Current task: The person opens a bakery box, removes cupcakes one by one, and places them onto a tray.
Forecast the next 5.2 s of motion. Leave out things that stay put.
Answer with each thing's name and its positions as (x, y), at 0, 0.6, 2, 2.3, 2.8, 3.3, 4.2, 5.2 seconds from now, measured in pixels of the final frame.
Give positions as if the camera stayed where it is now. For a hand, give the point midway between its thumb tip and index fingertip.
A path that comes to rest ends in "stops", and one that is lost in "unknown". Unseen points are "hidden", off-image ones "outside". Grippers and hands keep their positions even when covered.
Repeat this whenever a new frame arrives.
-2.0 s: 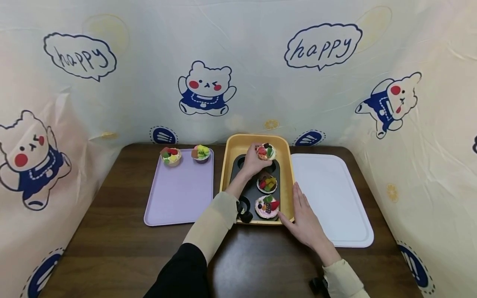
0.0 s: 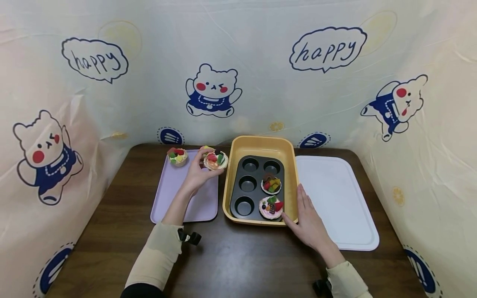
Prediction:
cream cupcake with strawberries and blueberries: (215, 160) (201, 169) (201, 175) stops
left hand: (210, 160) (197, 170) (195, 175) (193, 175) (205, 167) (245, 177) (262, 181) (263, 185)

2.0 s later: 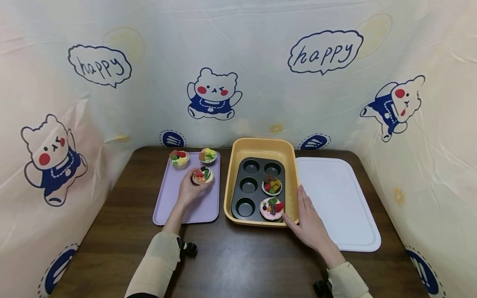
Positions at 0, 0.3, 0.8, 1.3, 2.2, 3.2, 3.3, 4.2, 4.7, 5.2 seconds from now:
chocolate-drizzled cupcake with yellow fruit: (272, 186) (272, 186) (272, 186) (272, 186) (272, 186) (272, 187) (272, 187) (270, 187) (268, 178) (265, 172)
left hand: (196, 177) (194, 177) (206, 168) (246, 178) (262, 182) (264, 187) (263, 187) (263, 185) (262, 180) (257, 173)

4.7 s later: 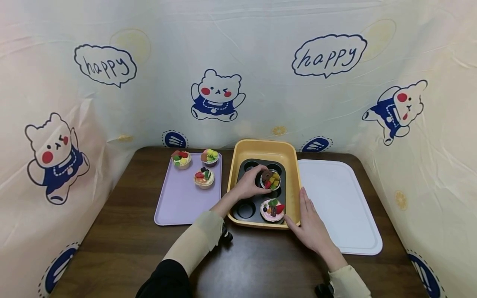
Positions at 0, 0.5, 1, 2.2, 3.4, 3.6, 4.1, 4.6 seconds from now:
chocolate-drizzled cupcake with yellow fruit: (271, 180) (267, 173) (258, 169) (195, 177) (176, 181) (175, 181) (173, 181) (171, 182)
left hand: (264, 181) (260, 174) (250, 169) (187, 178) (166, 183) (166, 184) (164, 183) (162, 185)

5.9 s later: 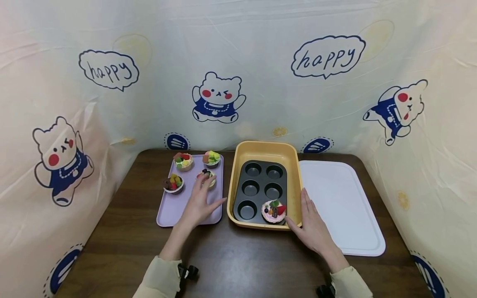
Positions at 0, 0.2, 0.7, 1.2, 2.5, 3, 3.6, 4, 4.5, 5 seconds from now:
pink frosted cupcake with berries: (274, 211) (274, 211) (274, 211) (274, 211) (275, 210) (274, 210) (273, 203) (270, 198) (256, 190) (233, 192)
left hand: (212, 188) (224, 192) (246, 201) (256, 205) (268, 212) (268, 211) (268, 204) (266, 200) (251, 191) (227, 191)

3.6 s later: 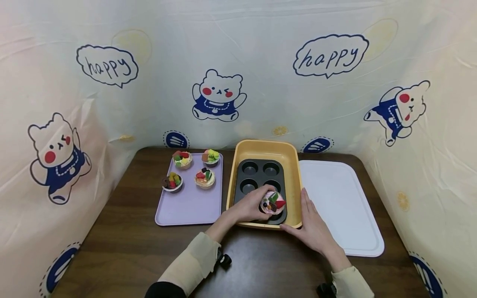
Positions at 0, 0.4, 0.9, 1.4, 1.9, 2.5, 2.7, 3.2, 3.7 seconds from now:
pink frosted cupcake with berries: (273, 203) (270, 198) (256, 190) (233, 191) (211, 192) (206, 199) stops
left hand: (268, 204) (266, 199) (251, 190) (226, 191) (205, 191) (200, 199) (201, 199) stops

